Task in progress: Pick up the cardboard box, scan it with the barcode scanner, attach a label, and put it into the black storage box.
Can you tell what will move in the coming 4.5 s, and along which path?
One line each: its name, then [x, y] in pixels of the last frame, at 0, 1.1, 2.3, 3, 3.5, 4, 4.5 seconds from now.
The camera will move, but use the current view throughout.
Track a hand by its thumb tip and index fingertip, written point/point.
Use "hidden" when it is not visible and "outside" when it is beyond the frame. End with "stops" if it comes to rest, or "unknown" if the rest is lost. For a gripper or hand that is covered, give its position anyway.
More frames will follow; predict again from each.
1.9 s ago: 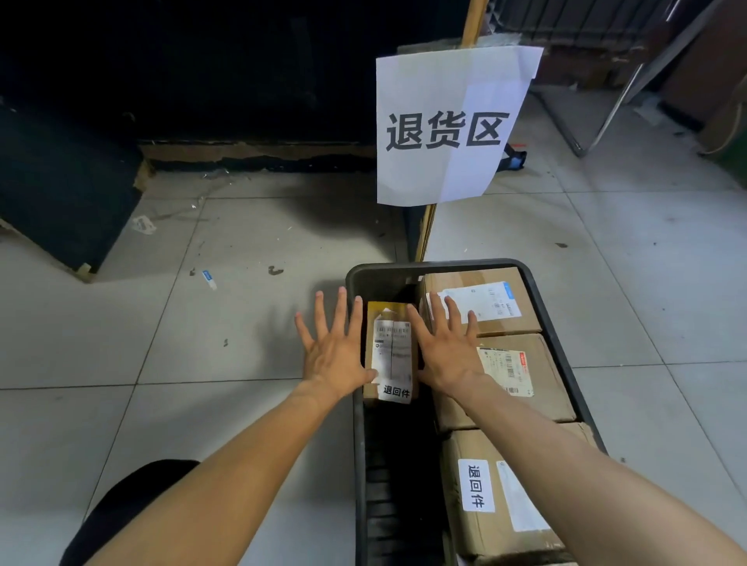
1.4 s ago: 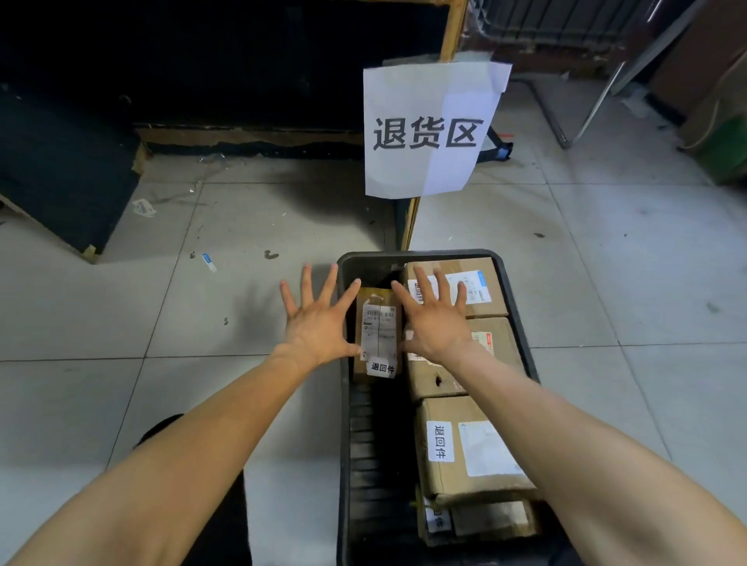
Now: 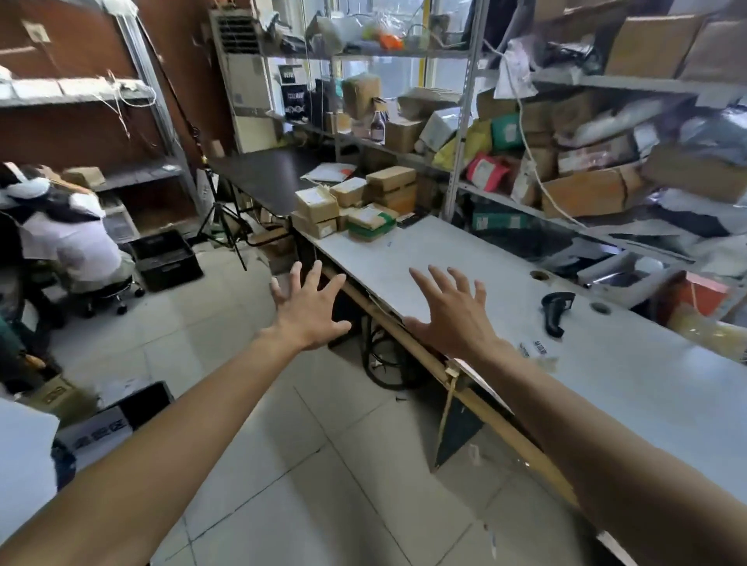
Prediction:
cardboard box with black handwriting: [316, 203] [316, 203] [335, 173] [453, 231] [494, 265] [518, 277] [537, 258]
black barcode scanner: [556, 312] [556, 312] [556, 312] [556, 312] [556, 312] [558, 305] [576, 252]
left hand: [349, 320]/[341, 271] [318, 197]/[309, 180] [331, 173]/[328, 166] [434, 219]/[447, 209] [478, 255]/[487, 242] [506, 268]/[513, 253] [525, 256]/[527, 234]
right hand: [404, 317]/[413, 265] [330, 187]/[336, 175] [340, 162]/[348, 164] [463, 228]/[466, 231] [528, 277]/[529, 287] [546, 307]/[556, 307] [565, 249]/[565, 252]

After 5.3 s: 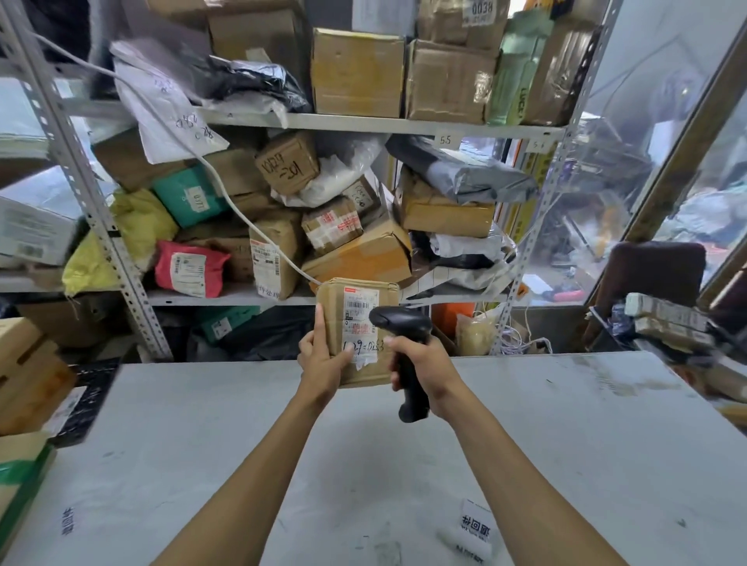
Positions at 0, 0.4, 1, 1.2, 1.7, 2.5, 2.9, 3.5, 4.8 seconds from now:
cardboard box with black handwriting: [356, 330] [363, 320] [366, 311] [363, 311] [358, 386] [359, 444] stops
black barcode scanner: [406, 354] [414, 348] [420, 340] [417, 340] [424, 394] [427, 438] [432, 446] stops
roll of white labels: [470, 532] [470, 532] [470, 532] [470, 532] [470, 532] [470, 532] [470, 532] [449, 520] [433, 520]
left hand: [354, 343]/[319, 300] [360, 332]/[323, 291] [363, 325]/[327, 275] [361, 325]/[324, 276] [341, 394]/[324, 360] [338, 448]/[319, 414] [392, 451]/[395, 423] [451, 540]/[430, 507] [433, 539]/[429, 527]
right hand: [384, 341]/[386, 352] [390, 333]/[389, 343] [396, 325]/[391, 328] [393, 325]/[389, 327] [404, 395]/[413, 389] [435, 459]/[442, 442] [480, 503]/[503, 509] [466, 503]/[468, 504] [437, 537]/[447, 506]

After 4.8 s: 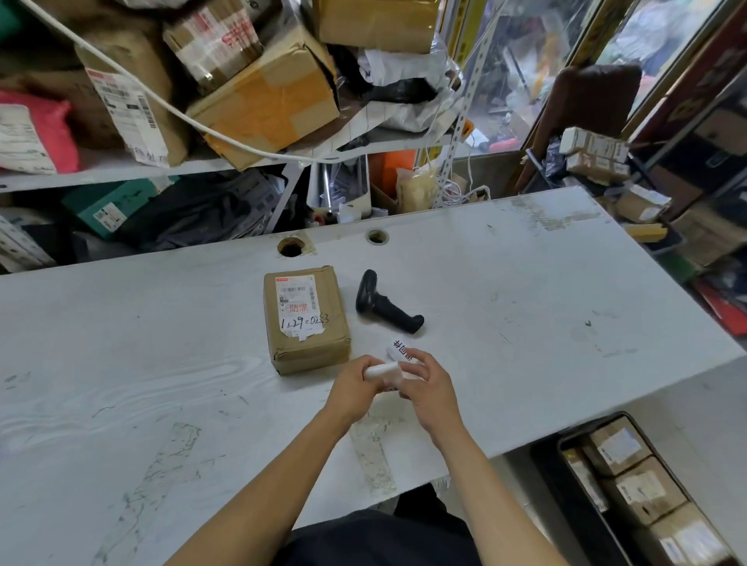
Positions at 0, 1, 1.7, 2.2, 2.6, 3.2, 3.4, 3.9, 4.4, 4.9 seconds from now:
roll of white labels: [390, 365] [388, 358] [386, 355] [383, 351] [389, 354] [407, 357] stops
white label with black characters: hidden hidden hidden hidden hidden [363, 340] [330, 323] [292, 313] [304, 325] [309, 334]
left hand: [391, 380]/[387, 372] [385, 351]/[381, 345] [384, 351]/[381, 339] [375, 350]/[372, 345] [373, 352]/[372, 344] [347, 328]/[351, 330] [314, 324]/[315, 323] [294, 329]/[295, 320] [288, 322]/[287, 324] [288, 329]/[277, 333]
right hand: [394, 378]/[402, 351] [394, 366]/[391, 363] [396, 365]/[397, 362] [391, 375]/[391, 373] [403, 402]/[408, 394] [368, 331]/[374, 324] [335, 328]/[348, 301] [300, 327]/[305, 325] [312, 324]/[317, 325] [318, 328]/[325, 317]

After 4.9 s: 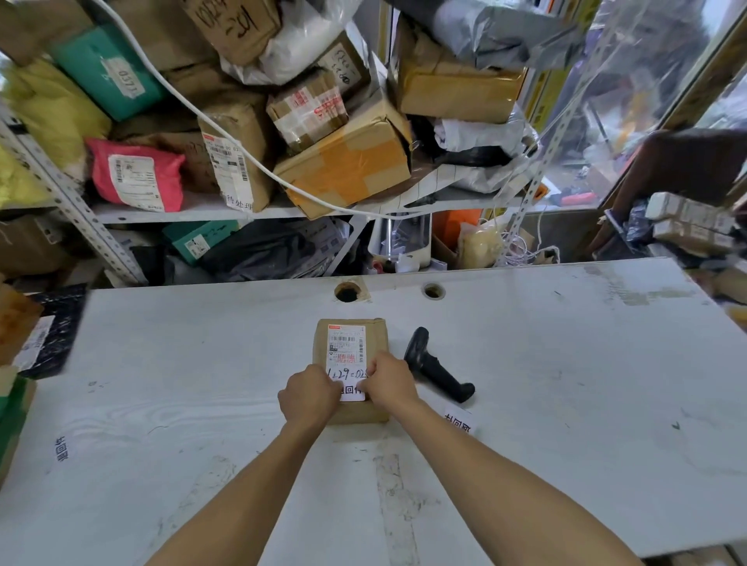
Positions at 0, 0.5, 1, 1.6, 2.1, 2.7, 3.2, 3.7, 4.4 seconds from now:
cardboard box with black handwriting: [350, 365] [350, 365] [351, 359] [534, 294] outside hidden outside outside outside
white label with black characters: [353, 390] [347, 393] [350, 391] [515, 338] outside outside outside outside outside
left hand: [333, 381]/[322, 382] [339, 381]/[315, 374] [354, 424]/[333, 332] [516, 380]/[502, 240] outside outside outside outside outside
right hand: [362, 385]/[370, 375] [352, 384]/[372, 369] [352, 408]/[369, 326] [503, 370]/[575, 258] outside unknown

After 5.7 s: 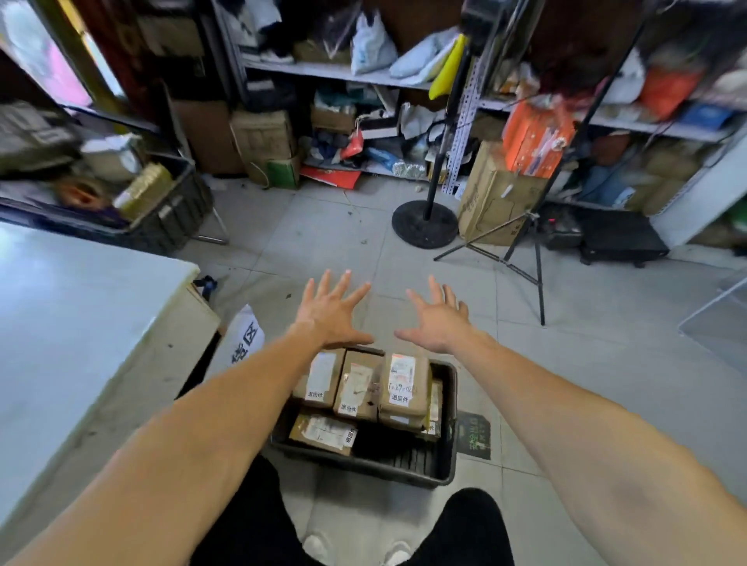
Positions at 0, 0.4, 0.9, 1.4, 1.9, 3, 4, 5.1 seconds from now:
left hand: [374, 337]/[366, 278] [162, 212]/[100, 102] unknown
right hand: [396, 332]/[410, 287] [187, 183]/[184, 101] unknown

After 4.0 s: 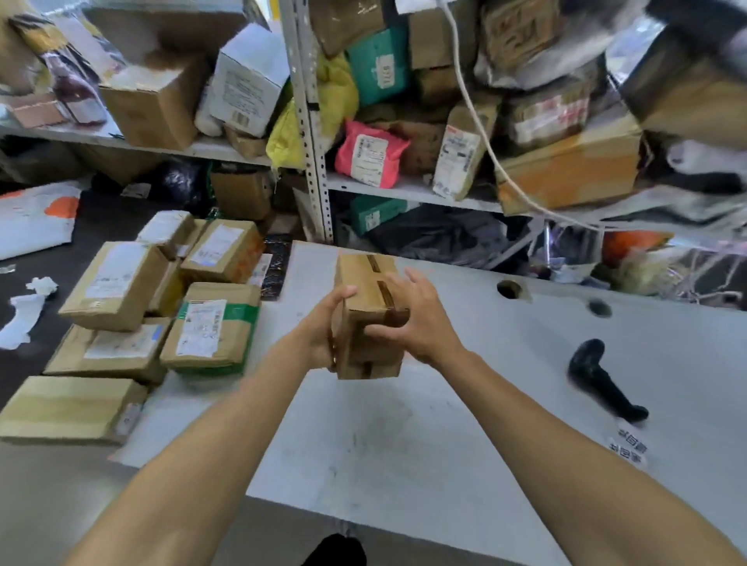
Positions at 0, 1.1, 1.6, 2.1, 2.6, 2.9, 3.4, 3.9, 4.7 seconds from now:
black barcode scanner: [602, 380] [602, 380] [602, 380] [602, 380] [611, 380] [606, 369] [668, 337] [680, 337] [633, 374]
cardboard box with blue handwriting: [370, 315] [539, 342] [560, 390] [564, 349] [542, 352] [540, 353] [533, 311] [523, 306] [545, 366]
left hand: [362, 286]/[369, 308] [541, 343]/[526, 324] [564, 364]/[560, 348] [574, 297]/[538, 276] [546, 373]/[511, 339] [548, 373]/[505, 342] [551, 335]/[500, 291] [537, 330]/[491, 290] [525, 368]/[516, 355]
right hand: [362, 326]/[386, 273] [564, 322]/[553, 324] [600, 354]/[565, 304] [597, 343]/[564, 325] [601, 376]/[610, 355] [607, 392]/[609, 371] [650, 325]/[648, 336] [659, 324]/[655, 336] [634, 393]/[625, 365]

